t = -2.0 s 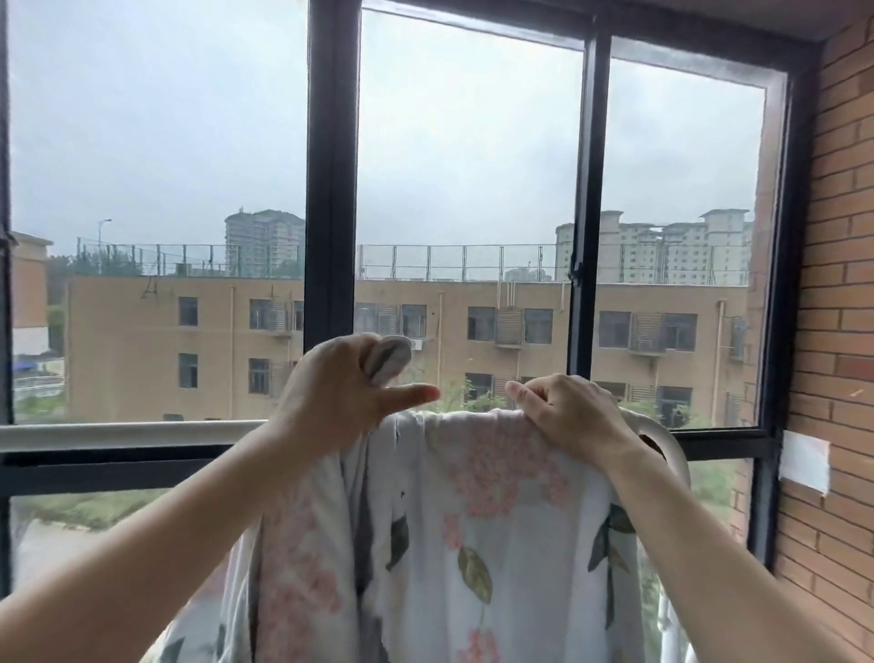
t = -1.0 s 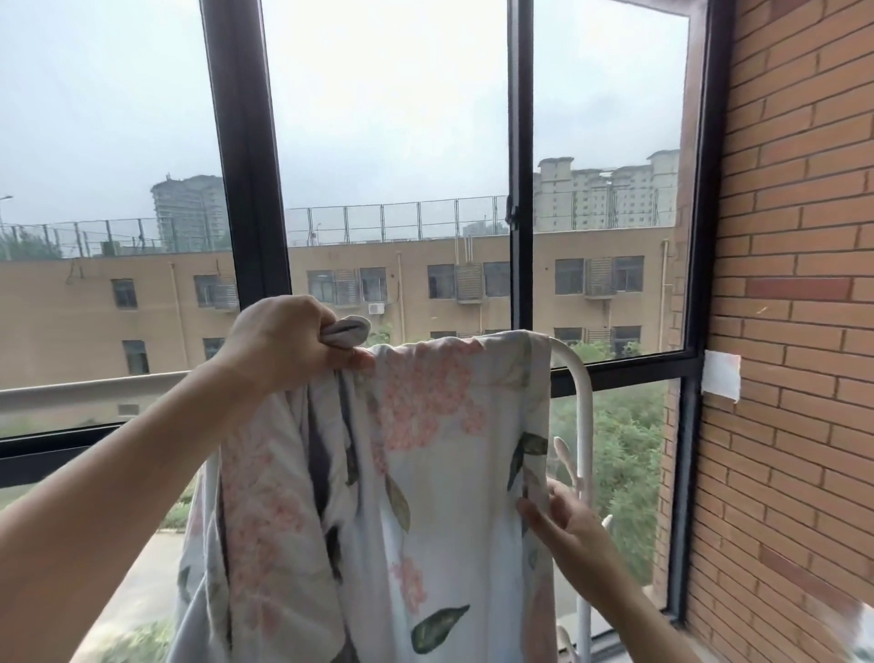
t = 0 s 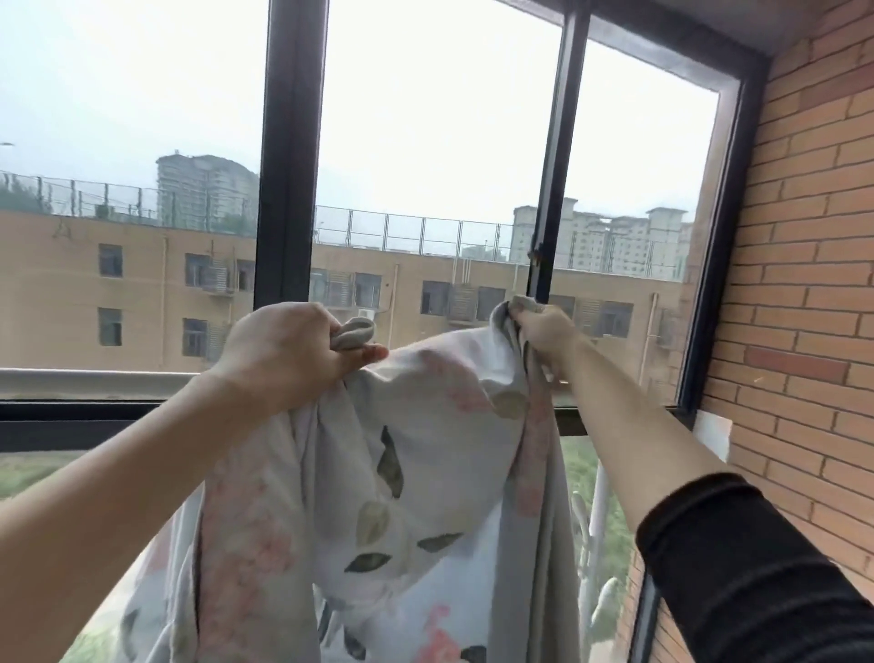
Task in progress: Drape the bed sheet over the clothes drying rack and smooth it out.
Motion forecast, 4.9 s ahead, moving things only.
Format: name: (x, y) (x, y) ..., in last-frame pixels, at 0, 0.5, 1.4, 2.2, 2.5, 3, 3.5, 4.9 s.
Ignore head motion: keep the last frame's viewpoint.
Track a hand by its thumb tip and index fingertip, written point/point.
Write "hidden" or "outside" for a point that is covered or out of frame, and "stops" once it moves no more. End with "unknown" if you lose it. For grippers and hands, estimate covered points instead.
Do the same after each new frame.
floral bed sheet: (382, 506) (417, 510) (451, 521) (476, 553) (467, 497) (418, 490) (419, 499) (437, 556)
left hand: (395, 346)/(336, 365) (487, 393)/(406, 365) (486, 381)/(437, 376) (475, 374)/(426, 378) (424, 352)/(375, 363) (402, 350)/(358, 360) (405, 354)/(366, 364) (381, 546)/(380, 546)
right hand: (505, 304)/(496, 313) (480, 342)/(481, 359) (560, 406)/(577, 371) (612, 455)/(576, 483) (581, 245)/(557, 288) (473, 345)/(477, 351) (483, 349)/(531, 383) (492, 347)/(486, 377)

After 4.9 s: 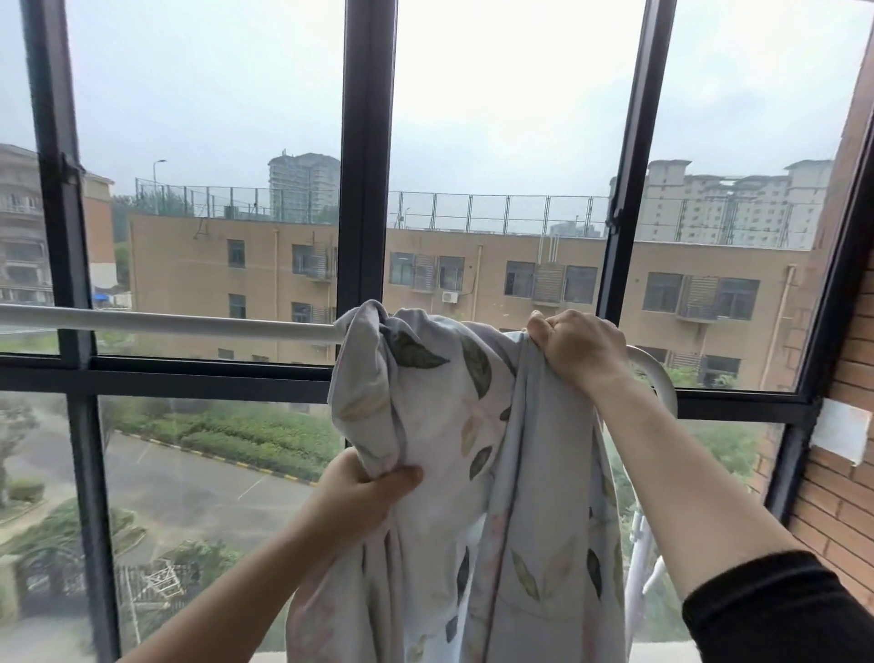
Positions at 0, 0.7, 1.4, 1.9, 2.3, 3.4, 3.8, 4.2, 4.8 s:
floral bed sheet: (471, 492) (435, 464) (420, 464) (413, 469) (399, 467) (433, 491) (426, 490) (402, 443) (413, 452)
left hand: (420, 475)/(418, 474) (379, 277)/(397, 277) (376, 270)/(335, 295) (368, 314)/(320, 327) (341, 281)/(319, 293) (332, 491)/(325, 529) (334, 493)/(329, 496) (325, 212)/(333, 229) (369, 313)/(334, 334)
right hand: (535, 307)/(532, 339) (541, 307)/(544, 352) (539, 309)/(554, 356) (458, 310)/(471, 346) (446, 310)/(454, 349) (456, 309)/(475, 331) (462, 311)/(484, 340) (490, 303)/(505, 338) (446, 304)/(491, 343)

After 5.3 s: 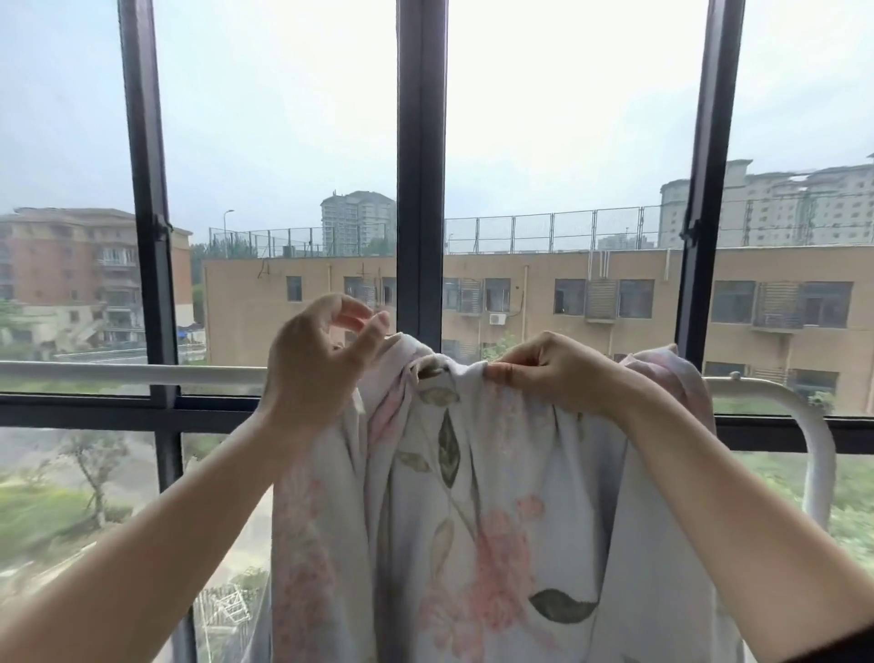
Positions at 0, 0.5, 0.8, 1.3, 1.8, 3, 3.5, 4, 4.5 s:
floral bed sheet: (492, 513) (515, 537) (531, 544) (551, 550) (474, 522) (481, 524) (505, 541) (491, 541) (446, 511)
left hand: (389, 312)/(376, 317) (448, 500)/(406, 449) (453, 559)/(403, 505) (452, 609)/(441, 601) (375, 317)/(367, 318) (333, 381)/(300, 370) (410, 549)/(368, 510) (315, 493)/(304, 527) (320, 263)/(286, 290)
right hand: (480, 366)/(515, 399) (480, 368)/(512, 393) (488, 367)/(527, 390) (489, 365)/(515, 397) (513, 347)/(538, 383) (435, 378)/(413, 368) (436, 379)/(414, 375) (444, 377)/(421, 371) (451, 374)/(437, 375)

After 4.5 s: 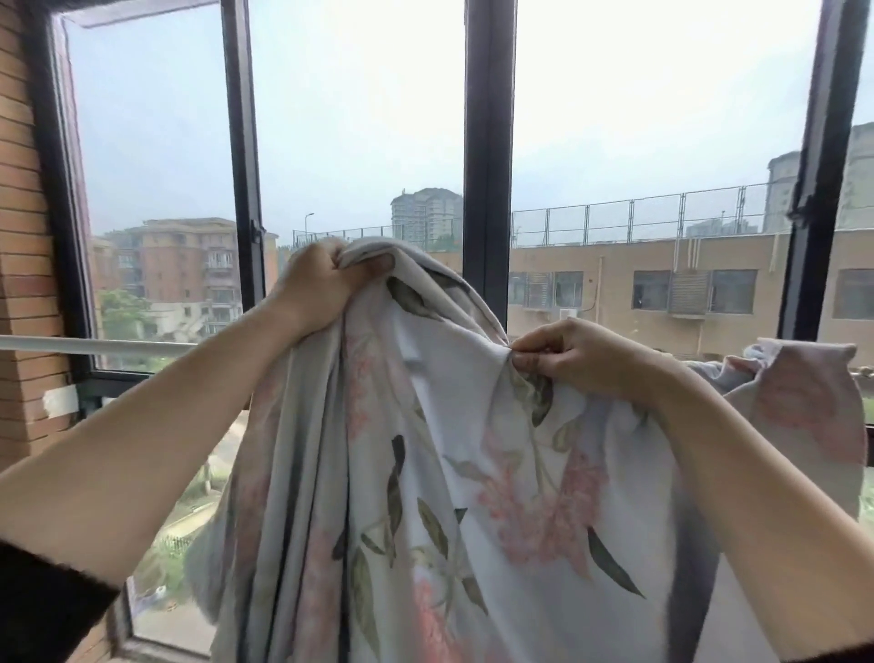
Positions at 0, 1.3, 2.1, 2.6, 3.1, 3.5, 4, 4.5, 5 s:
floral bed sheet: (505, 492) (483, 488) (490, 506) (425, 497) (423, 486) (417, 481) (393, 475) (396, 475) (417, 488)
left hand: (390, 255)/(361, 280) (393, 331)/(356, 327) (384, 524)/(354, 512) (260, 416)/(262, 443) (346, 328)/(304, 344) (343, 320)/(302, 347) (319, 293)/(306, 327) (247, 324)/(232, 332) (326, 475)/(308, 477)
right hand: (513, 361)/(499, 362) (431, 362)/(406, 346) (429, 358)/(408, 347) (436, 355)/(412, 346) (475, 352)/(470, 370) (410, 337)/(410, 339) (337, 354)/(311, 317) (354, 355)/(335, 339) (361, 355)/(336, 341)

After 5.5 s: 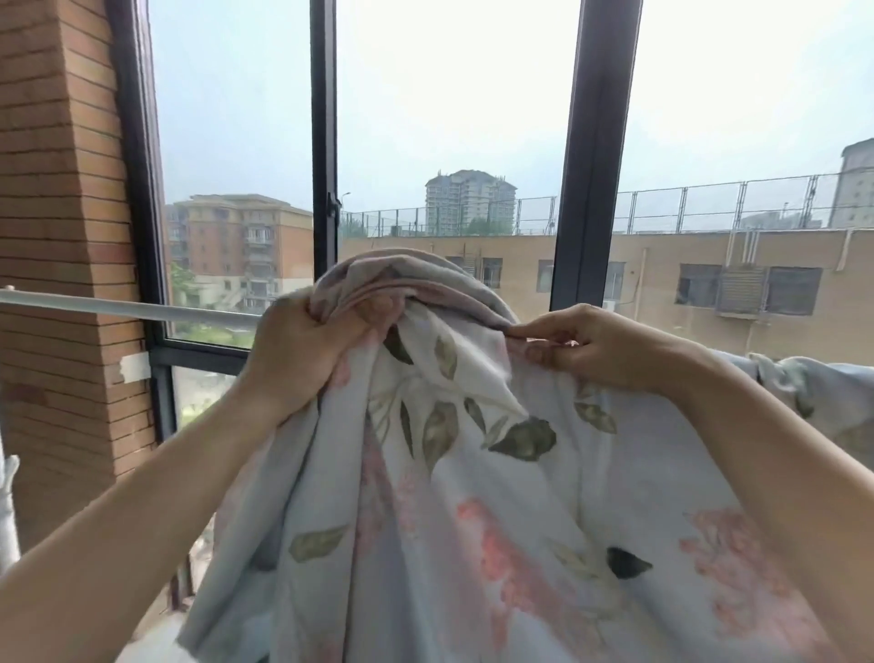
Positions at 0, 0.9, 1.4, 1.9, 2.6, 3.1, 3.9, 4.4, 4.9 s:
floral bed sheet: (526, 478) (483, 477) (485, 484) (492, 490) (462, 463) (430, 462) (431, 479) (391, 469) (376, 455)
left hand: (388, 295)/(374, 328) (422, 303)/(384, 319) (348, 418)/(324, 393) (353, 451)/(350, 474) (365, 280)/(330, 298) (362, 279)/(323, 308) (294, 462)/(303, 443) (208, 426)/(271, 430) (167, 240)/(168, 255)
right hand: (522, 350)/(495, 335) (425, 337)/(407, 320) (430, 341)/(414, 324) (431, 342)/(417, 324) (460, 327)/(458, 350) (380, 336)/(376, 315) (385, 342)/(362, 336) (394, 340)/(368, 331) (392, 342)/(363, 328)

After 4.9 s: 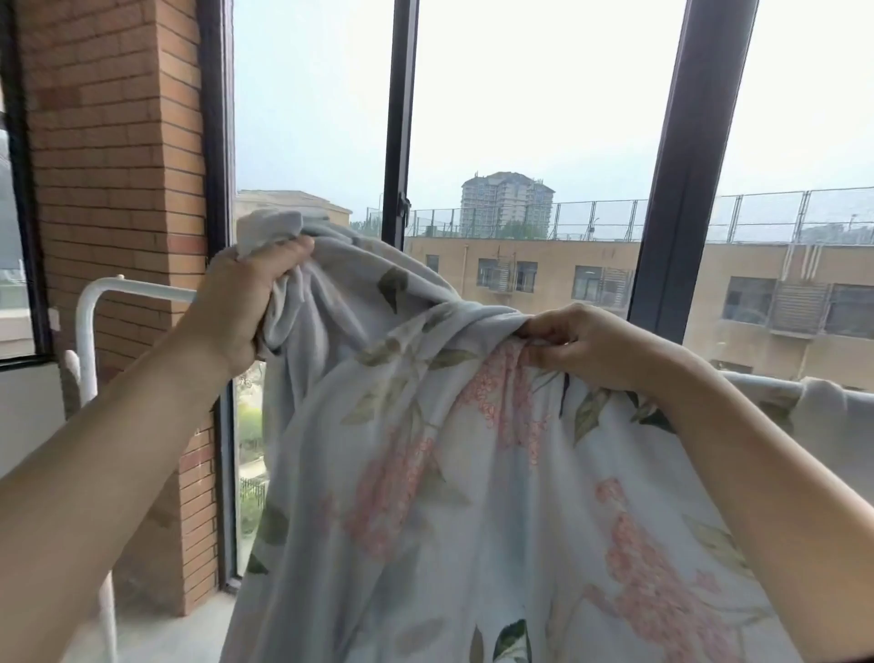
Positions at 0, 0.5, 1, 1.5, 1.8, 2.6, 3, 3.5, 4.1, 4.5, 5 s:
floral bed sheet: (519, 478) (534, 479) (536, 489) (545, 497) (546, 490) (506, 478) (509, 479) (524, 485) (504, 461) (491, 473) (476, 477)
left hand: (318, 239)/(319, 254) (458, 284)/(432, 301) (372, 389)/(312, 361) (419, 409)/(431, 413) (440, 358)/(447, 385) (383, 297)/(338, 303) (366, 358)/(321, 351) (413, 364)/(432, 359) (349, 290)/(336, 298) (390, 285)/(322, 291) (333, 288)/(302, 296)
right hand: (524, 355)/(493, 339) (517, 350)/(495, 332) (509, 347)/(488, 332) (513, 350)/(493, 332) (519, 349)/(497, 336) (515, 337)/(544, 365) (512, 336)/(542, 366) (512, 338)/(528, 360) (521, 343)/(522, 352) (505, 340)/(529, 363) (503, 339)/(515, 362)

